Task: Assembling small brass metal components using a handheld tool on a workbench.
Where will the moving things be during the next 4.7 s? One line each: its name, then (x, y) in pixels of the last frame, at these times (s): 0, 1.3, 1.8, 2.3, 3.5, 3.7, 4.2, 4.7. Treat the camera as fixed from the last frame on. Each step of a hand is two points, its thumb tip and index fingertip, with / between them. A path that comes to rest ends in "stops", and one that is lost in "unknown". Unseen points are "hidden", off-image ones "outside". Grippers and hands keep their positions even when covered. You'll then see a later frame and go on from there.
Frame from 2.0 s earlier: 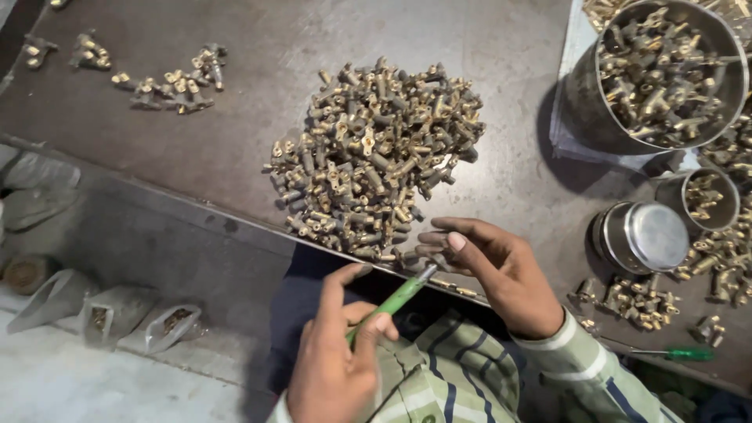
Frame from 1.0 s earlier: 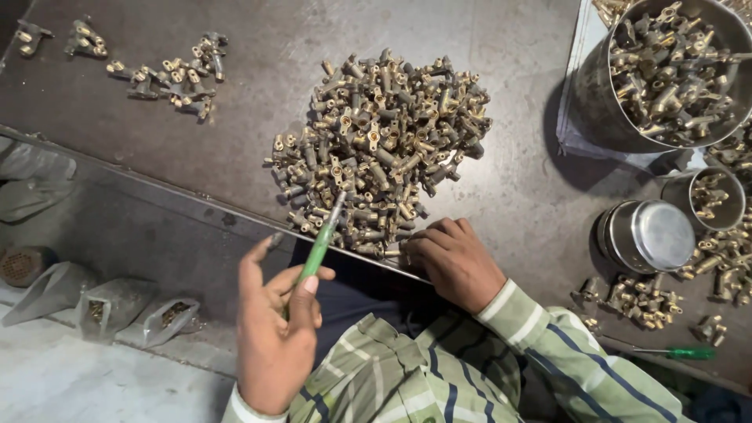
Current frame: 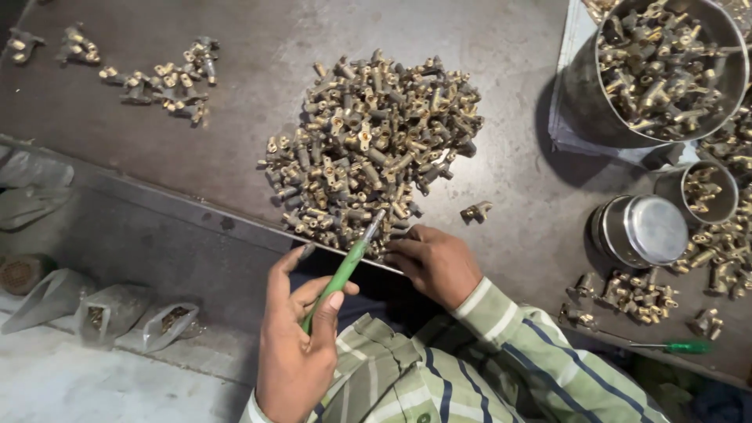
green-handled tool: (347, 269) (398, 288) (403, 276) (413, 269) (463, 290) (524, 297) (532, 334) (527, 325)
small brass pin: hidden (459, 252) (450, 234) (456, 238) (492, 195) (475, 206) (467, 243) (462, 231)
left hand: (331, 295)/(304, 247) (379, 307)/(371, 264) (386, 289)/(372, 251) (401, 288)/(398, 246) (445, 280)/(434, 236) (437, 300)/(414, 216) (391, 272)/(468, 220) (361, 242)/(451, 204)
right hand: (393, 262)/(389, 247) (467, 256)/(454, 249) (505, 218)/(490, 196) (473, 243)/(459, 224) (476, 263)/(452, 240) (512, 257)/(491, 229) (506, 286)/(477, 252) (511, 280)/(479, 252)

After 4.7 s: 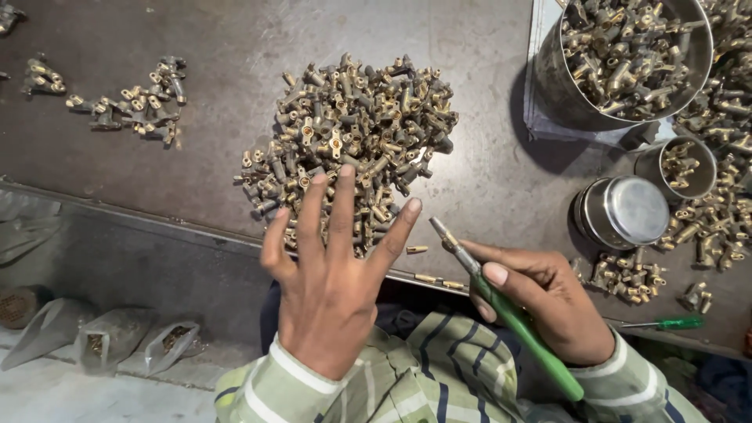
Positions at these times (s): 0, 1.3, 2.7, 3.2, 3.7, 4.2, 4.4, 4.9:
green-handled tool: (511, 317) (401, 256) (401, 275) (412, 271) (407, 261) (411, 269) (406, 261) (382, 267)
brass valve body: hidden (486, 209) (467, 239) (468, 211) (461, 215) (485, 221) (466, 217) (507, 192)
small brass pin: (441, 229) (463, 217) hidden hidden hidden hidden hidden hidden
left hand: (338, 250)/(420, 205) (374, 291)/(388, 267) (370, 289)/(359, 252) (383, 287)/(385, 266) (390, 286)/(378, 246) (386, 278)/(379, 245) (385, 289)/(377, 268) (369, 281)/(352, 245)
right hand: (492, 274)/(460, 248) (509, 185)/(479, 187) (500, 225)/(493, 213) (486, 211)/(472, 199) (483, 201)/(469, 201) (489, 208)/(458, 192) (503, 193)/(466, 194) (525, 185)/(510, 182)

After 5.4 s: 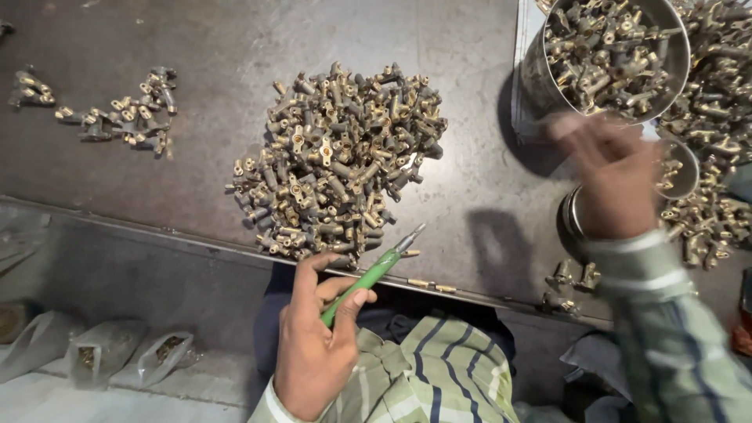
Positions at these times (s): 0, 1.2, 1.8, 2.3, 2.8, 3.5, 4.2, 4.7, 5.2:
green-handled tool: (371, 276) (369, 205) (393, 209) (375, 219) stops
small steel grease bowl: (584, 211) (584, 211) (625, 198) (529, 202) (554, 192) (507, 222) (498, 209) (487, 202) (511, 204)
round steel tin: (572, 215) (572, 215) (586, 210) (490, 213) (479, 215) stops
left hand: (356, 291)/(335, 254) (342, 236)/(351, 193) (376, 241)/(370, 201) (434, 265)/(420, 212) (447, 288)/(421, 212) (412, 258)/(431, 190) (461, 320)/(461, 233) (468, 332)/(461, 225) (428, 322)/(418, 225)
right hand: (559, 127)/(557, 127) (576, 192)/(621, 167) (566, 219)/(612, 179) (467, 228)/(502, 177) (573, 184)/(522, 158) (549, 177)/(488, 182) (543, 167)/(491, 169) (549, 167)/(490, 159) (491, 214)/(498, 168)

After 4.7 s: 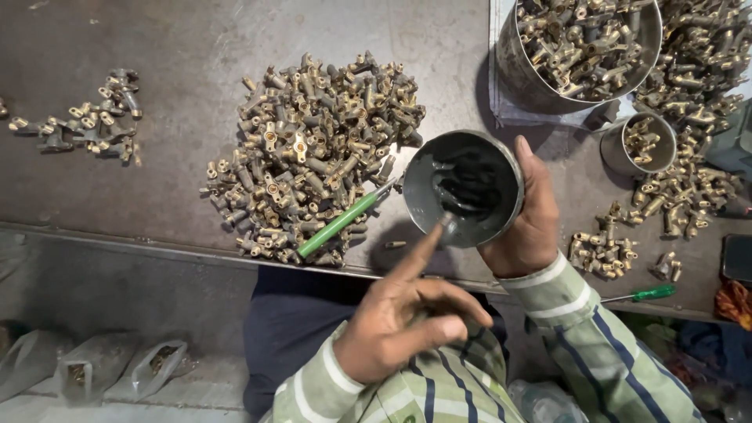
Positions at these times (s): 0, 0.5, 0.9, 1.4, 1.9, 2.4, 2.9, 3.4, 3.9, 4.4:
green-handled tool: (344, 220) (344, 220) (344, 220) (350, 217) (353, 212) (353, 241) (372, 272) (326, 327) (368, 288) (475, 297)
small steel grease bowl: (463, 189) (489, 189) (507, 171) (569, 159) (575, 161) stops
round steel tin: (459, 202) (459, 202) (491, 183) (549, 168) stops
brass valve body: (406, 177) (406, 177) (406, 177) (406, 177) (406, 177) (408, 189) (411, 208) (368, 275) (436, 211) hidden
small brass pin: hidden hidden hidden hidden hidden hidden hidden hidden (400, 232) (420, 209)
left hand: (454, 322)/(442, 213) (413, 315)/(399, 216) (371, 263)/(333, 202) (324, 249)/(303, 202) (337, 240)/(325, 191) (322, 269)/(284, 231) (346, 291)/(326, 259) (324, 339)/(293, 308) (359, 306)/(335, 264) (370, 307)/(359, 242)
right hand: (527, 149)/(467, 144) (473, 200)/(478, 153) (476, 200)/(497, 146) (529, 176)/(586, 129) (423, 201)/(429, 188) (417, 196)/(417, 189) (422, 231)/(421, 218) (389, 295)/(383, 278) (450, 206)/(433, 189) (457, 255)/(439, 231)

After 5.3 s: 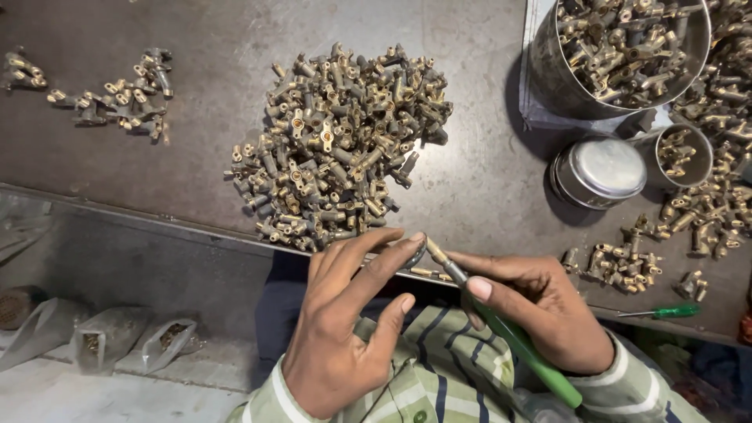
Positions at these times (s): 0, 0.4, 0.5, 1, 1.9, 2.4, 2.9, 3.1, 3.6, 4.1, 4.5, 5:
green-handled tool: (511, 334) (437, 274) (400, 257) (420, 255) (391, 275) (414, 280) (396, 280) (403, 262) (396, 287) (394, 274) (381, 280) (369, 272)
brass valve body: hidden hidden hidden (482, 212) (461, 223) (461, 226) (467, 221) (466, 220) (519, 198) (466, 228) (466, 228) hidden
small brass pin: (436, 251) (436, 182) (440, 182) (467, 221) hidden hidden hidden hidden (466, 231) hidden hidden hidden
left hand: (406, 303)/(415, 239) (425, 318)/(381, 235) (397, 292)/(365, 242) (384, 285)/(384, 257) (361, 284)/(350, 258) (391, 298)/(388, 270) (388, 284)/(370, 248) (386, 290)/(373, 262) (377, 296)/(365, 263) (380, 297)/(358, 265) (374, 295)/(345, 251) (363, 283)/(335, 249)
right hand: (475, 290)/(444, 257) (446, 242)/(427, 226) (434, 235)/(419, 224) (505, 195)/(486, 188) (479, 218)/(467, 209) (482, 213)/(469, 206) (478, 211)/(459, 196) (505, 187)/(472, 185) (543, 196)/(531, 177) (489, 217)/(461, 206) (481, 231)/(470, 211) (688, 41)/(692, 42)

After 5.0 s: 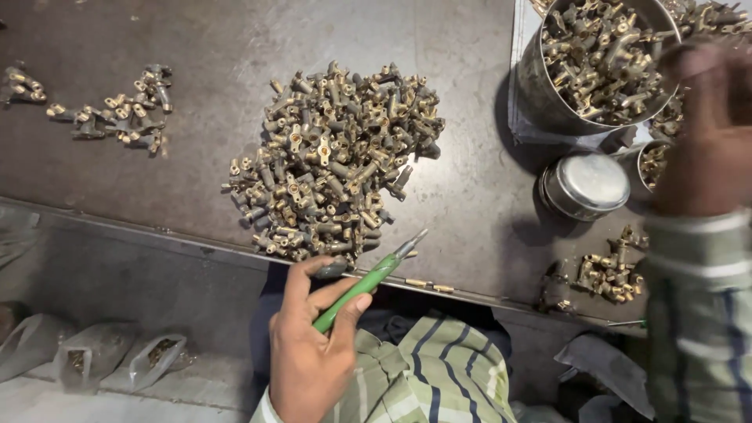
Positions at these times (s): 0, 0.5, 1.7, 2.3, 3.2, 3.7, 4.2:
green-handled tool: (367, 283) (343, 289) (374, 291) (359, 275) (328, 325) (382, 282) (405, 295)
brass valve body: (401, 182) (396, 181) (438, 265) (407, 215) (358, 283) (409, 249) (437, 315)
small brass pin: (410, 254) (410, 254) (432, 239) (398, 226) hidden hidden (442, 229)
left hand: (361, 293)/(334, 260) (334, 299)/(308, 270) (363, 301)/(347, 268) (351, 295)/(333, 261) (318, 338)/(301, 313) (351, 317)/(364, 285) (387, 301)/(372, 260)
right hand: (665, 66)/(669, 66) (404, 197)/(408, 190) (441, 251)/(427, 239) (434, 225)/(431, 217) (428, 240)/(419, 231) (431, 241)/(421, 229) (439, 275)/(413, 263)

